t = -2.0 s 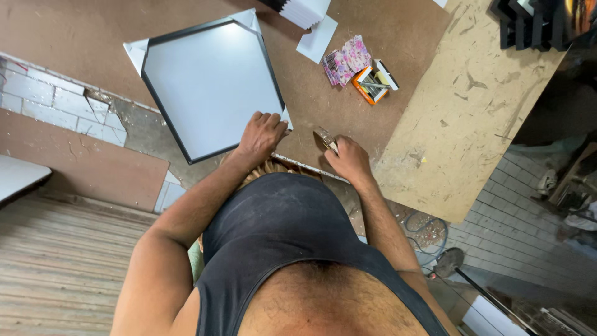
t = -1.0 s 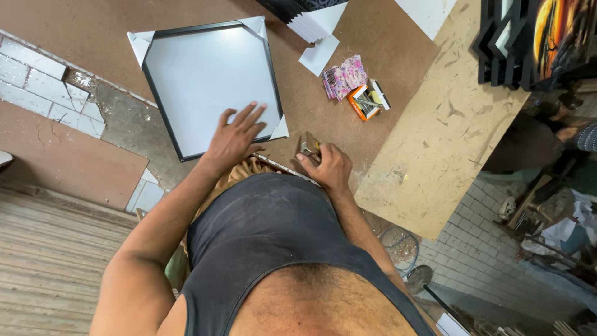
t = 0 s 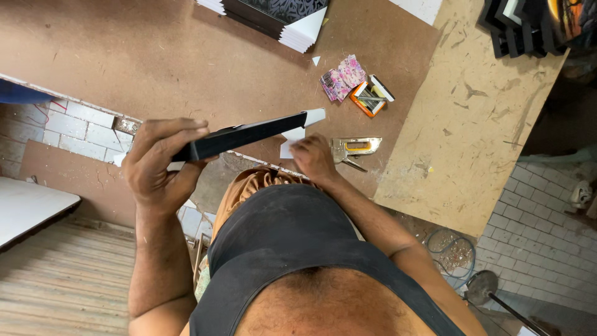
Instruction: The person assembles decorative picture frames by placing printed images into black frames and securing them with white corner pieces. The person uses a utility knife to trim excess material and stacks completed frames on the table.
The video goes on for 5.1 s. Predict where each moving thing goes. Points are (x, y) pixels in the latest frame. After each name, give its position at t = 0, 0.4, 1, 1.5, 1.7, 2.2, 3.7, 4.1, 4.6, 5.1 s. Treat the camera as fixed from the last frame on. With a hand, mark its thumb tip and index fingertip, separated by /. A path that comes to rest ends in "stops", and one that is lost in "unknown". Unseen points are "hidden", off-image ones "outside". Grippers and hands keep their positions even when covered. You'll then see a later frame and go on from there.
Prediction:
black frame with calligraphy print: (233, 140) (243, 132) (254, 147) (258, 162) (262, 160) (260, 154) (261, 128) (252, 119) (256, 121) (257, 122)
metal and yellow staple gun: (355, 149) (355, 149) (355, 149) (355, 149) (355, 149) (355, 149) (354, 150) (347, 153) (330, 149) (329, 149)
white card corner piece: (291, 143) (292, 150) (365, 150) (323, 167) (300, 176) (288, 166) (327, 152) (319, 140) (323, 142) (323, 143)
left hand: (218, 146)/(201, 130) (227, 133)/(213, 109) (252, 149)/(253, 125) (304, 179)/(298, 131) (298, 167)/(291, 128) (299, 168)/(293, 154) (323, 158)/(317, 150) (319, 153)/(314, 145) (323, 155)/(317, 147) (322, 159)/(317, 145)
right hand: (290, 152)/(291, 145) (292, 148)/(303, 137) (380, 146)/(385, 141) (348, 170)/(366, 160) (328, 159)/(343, 151) (331, 162)/(341, 151) (340, 175)/(348, 153) (348, 164)/(355, 157) (327, 159)/(341, 158) (326, 158)/(338, 158)

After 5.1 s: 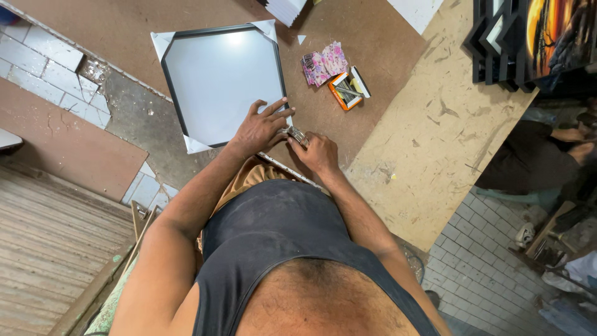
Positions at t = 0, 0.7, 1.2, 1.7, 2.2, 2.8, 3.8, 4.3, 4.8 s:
black frame with calligraphy print: (225, 86) (268, 93) (325, 99) (476, 71) outside outside outside outside outside
metal and yellow staple gun: (298, 136) (339, 158) (348, 161) (355, 163) stops
white card corner piece: (289, 121) (305, 47) (361, 200) (355, 151) outside outside outside outside outside
left hand: (287, 142)/(285, 126) (217, 128)/(210, 112) (237, 127)/(221, 81) (103, 139)/(88, 137) outside outside outside outside (225, 85)/(215, 52)
right hand: (291, 140)/(304, 144) (342, 153)/(351, 140) (381, 163)/(370, 143) (439, 172)/(442, 128) outside (279, 4)/(284, 8) (313, 30)/(323, 33) (317, 37)/(328, 42) (329, 105)/(336, 102)

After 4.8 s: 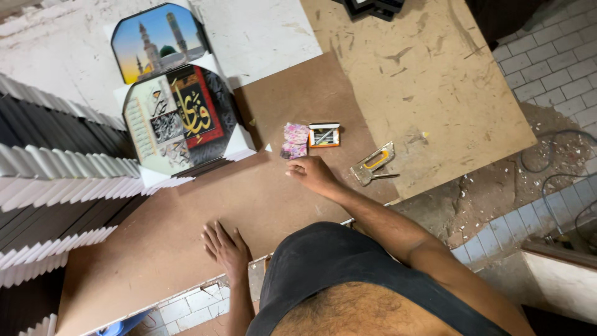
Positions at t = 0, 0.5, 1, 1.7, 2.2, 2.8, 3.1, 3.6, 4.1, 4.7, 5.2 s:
black frame with orange sunset print: hidden hidden outside (357, 55) (232, 230) (189, 269) (180, 278) (168, 289) (169, 278) (160, 283) (166, 303)
white card corner piece: hidden hidden hidden hidden (272, 138) (260, 142) (260, 144) (244, 144) (210, 230) (205, 240) (230, 257)
left hand: (235, 229)/(214, 221) (277, 230)/(252, 229) (302, 241)/(288, 255) (271, 202)/(269, 199) (179, 270)/(163, 259) (202, 259)/(184, 251) (211, 251)/(191, 240) (215, 250)/(192, 239) (220, 240)/(187, 226) (217, 248)/(200, 245) (233, 270)/(210, 248)
right hand: (288, 170)/(290, 163) (410, 62)/(404, 66) outside/(408, 2) (395, 108)/(388, 113) (304, 187)/(297, 175) (268, 158)/(268, 146) (269, 161)/(268, 147) (255, 141)/(256, 137) (241, 217)/(238, 207) (241, 230)/(232, 219) (241, 232)/(246, 238)

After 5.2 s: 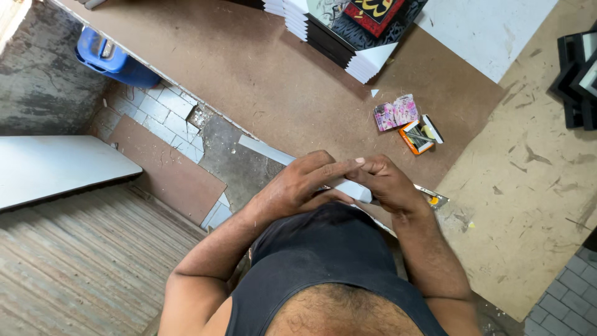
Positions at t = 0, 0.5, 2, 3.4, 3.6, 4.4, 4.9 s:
black frame with orange sunset print: (308, 173) (281, 138) (287, 140) (289, 140) (295, 122) (318, 126) (342, 148)
metal and yellow staple gun: (431, 199) (386, 183) (360, 180) (401, 200) stops
white card corner piece: (353, 189) (343, 148) (348, 161) (356, 164) (359, 158) hidden hidden
white card corner piece: (396, 113) (396, 113) (396, 113) (366, 103) (330, 85) (367, 83) (415, 164)
left hand: (346, 202)/(357, 166) (337, 169)/(335, 151) (349, 177)/(343, 170) (304, 153)/(309, 129) (324, 136)/(329, 103) (335, 125)/(329, 119) (326, 145)/(338, 125)
right hand: (353, 171)/(346, 178) (379, 175)/(391, 167) (353, 178)/(362, 180) (404, 116)/(406, 115) (419, 138)/(421, 131) (370, 148)/(374, 134) (388, 156)/(385, 149)

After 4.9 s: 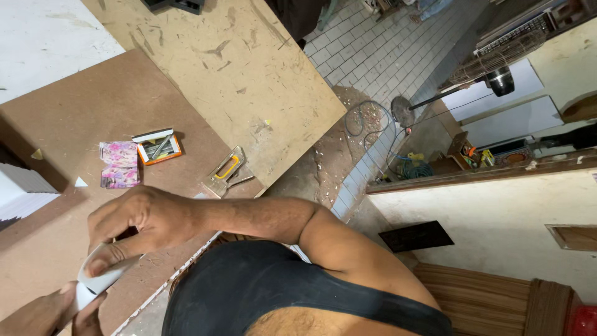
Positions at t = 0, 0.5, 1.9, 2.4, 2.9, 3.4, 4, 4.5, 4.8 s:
black frame with orange sunset print: (89, 299) (105, 307) (55, 326) (57, 321) (69, 310) outside outside outside outside
metal and yellow staple gun: (227, 172) (227, 172) (173, 239) (172, 241) (190, 215) stops
white card corner piece: hidden hidden hidden (22, 247) (25, 242) outside hidden hidden hidden
white card corner piece: (101, 275) (124, 286) (136, 259) (140, 257) (150, 255) (82, 288) outside hidden hidden
white card corner piece: (119, 164) (119, 164) (119, 164) (119, 164) (119, 164) (115, 154) (66, 204) (34, 330) outside
left hand: (96, 291)/(67, 276) (112, 303)/(100, 284) (160, 260)/(148, 261) (162, 260)/(149, 258) outside outside outside outside outside
right hand: (101, 273)/(94, 268) (91, 274)/(119, 275) (171, 258)/(189, 238) (166, 257)/(180, 240) (188, 231)/(193, 208) (118, 186)/(122, 173) (91, 198)/(92, 192) (72, 299)/(51, 291) (70, 309)/(51, 302)

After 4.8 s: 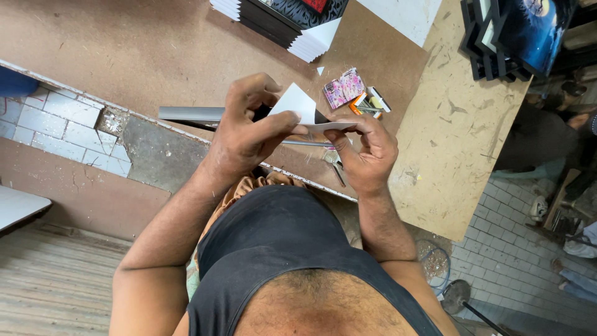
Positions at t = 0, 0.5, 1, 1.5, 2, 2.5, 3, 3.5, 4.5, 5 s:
black frame with orange sunset print: (257, 126) (264, 133) (261, 133) (230, 108) (234, 106) (244, 100) (278, 100) (273, 105) (310, 123) (311, 97)
metal and yellow staple gun: (335, 159) (335, 159) (335, 159) (324, 150) (316, 147) (318, 144) (330, 148) (363, 149) (355, 143) (355, 143)
white card corner piece: hidden hidden hidden (168, 78) (175, 76) (188, 67) hidden hidden hidden hidden
white card corner piece: hidden hidden hidden (261, 51) (268, 50) (283, 45) (299, 55) (289, 54) (262, 60) (235, 66)
white card corner piece: (300, 110) (336, 144) (331, 133) (299, 135) (304, 134) (313, 131) (327, 136) (324, 142) (384, 117) (407, 118)
white card corner piece: (343, 89) (343, 89) (343, 89) (343, 89) (343, 89) (343, 89) (343, 89) (343, 89) (352, 62) (397, 109)
left hand: (303, 133)/(297, 120) (310, 155)/(311, 130) (303, 145)/(303, 124) (296, 149)/(292, 142) (300, 149)/(294, 141) (307, 146)/(301, 140) (309, 145)/(304, 142) (311, 143)/(301, 147) (271, 134)/(270, 124) (327, 105)/(336, 74)
right hand: (329, 132)/(337, 120) (317, 124)/(314, 135) (327, 116)/(330, 125) (323, 165)/(333, 153) (312, 155)/(327, 156) (312, 151)/(324, 152) (320, 157)/(327, 155) (336, 156)/(351, 146) (340, 73)/(342, 74) (406, 133)/(407, 127)

